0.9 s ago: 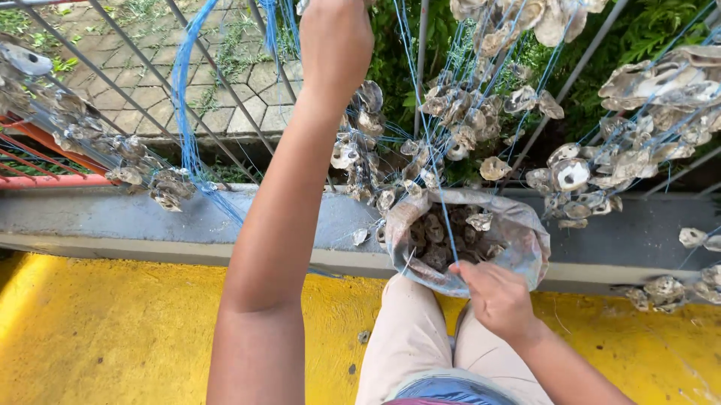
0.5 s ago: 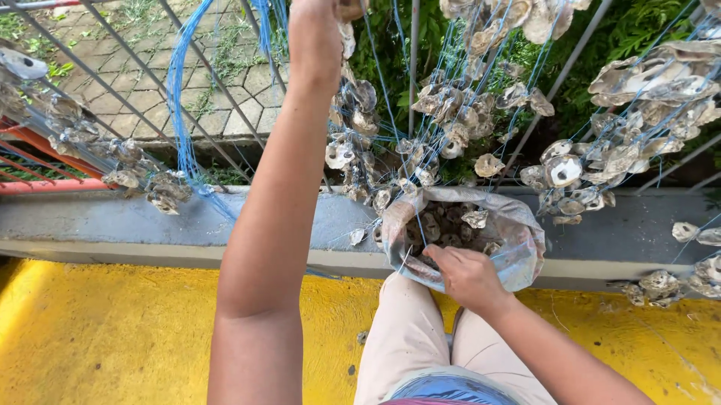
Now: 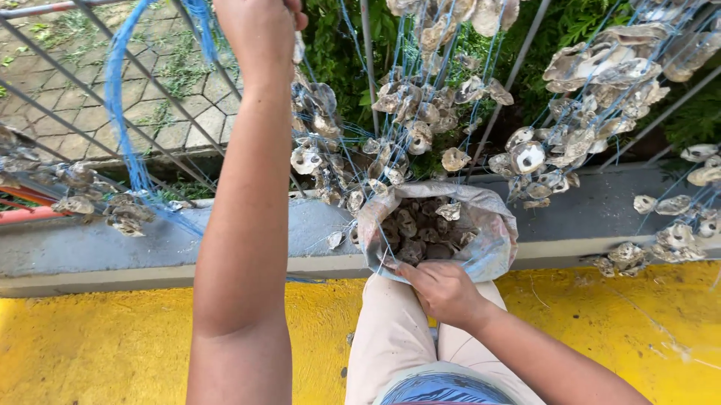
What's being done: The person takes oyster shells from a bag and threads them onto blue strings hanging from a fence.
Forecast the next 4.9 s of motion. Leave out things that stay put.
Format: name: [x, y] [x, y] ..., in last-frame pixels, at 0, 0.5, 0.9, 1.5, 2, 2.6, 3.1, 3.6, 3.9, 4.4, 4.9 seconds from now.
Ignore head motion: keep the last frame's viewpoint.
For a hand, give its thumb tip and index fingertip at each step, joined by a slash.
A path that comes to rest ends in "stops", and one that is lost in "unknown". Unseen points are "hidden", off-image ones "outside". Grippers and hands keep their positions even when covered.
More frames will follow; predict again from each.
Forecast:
single blue string: [360, 186] [476, 176] [492, 181] [481, 175] [477, 177] [455, 180] [449, 200] [443, 240] [487, 224] [415, 228] [393, 228]
white oyster shell with a hole: hidden hidden hidden hidden hidden hidden [428, 227] [402, 225] [399, 240] [421, 259] [420, 259]
right hand: [418, 280]/[404, 265] [506, 237]/[495, 231] [523, 239]/[510, 234] [536, 246]/[526, 244] [531, 239]/[521, 237] [520, 247]/[510, 245] [468, 236]/[465, 229] [487, 255]/[473, 251] [514, 224]/[513, 218] [439, 245]/[433, 238] [432, 257]/[429, 230]

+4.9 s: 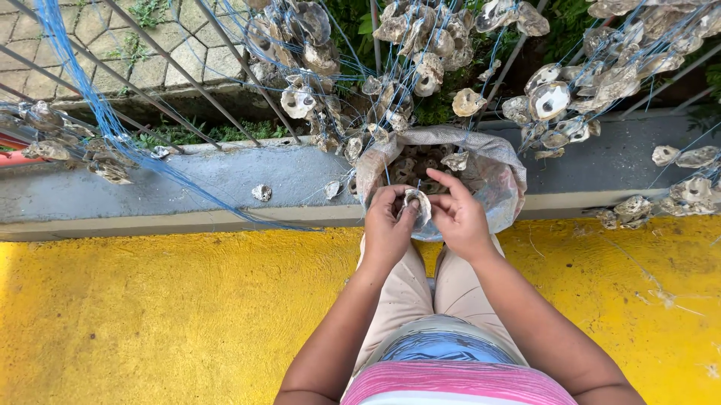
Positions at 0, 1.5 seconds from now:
single blue string: [388, 174] [343, 94]
white oyster shell with a hole: [416, 208] [372, 158]
left hand: [415, 204]/[411, 191] [363, 163]/[368, 143]
right hand: [430, 207]/[427, 177] [406, 203]/[399, 193]

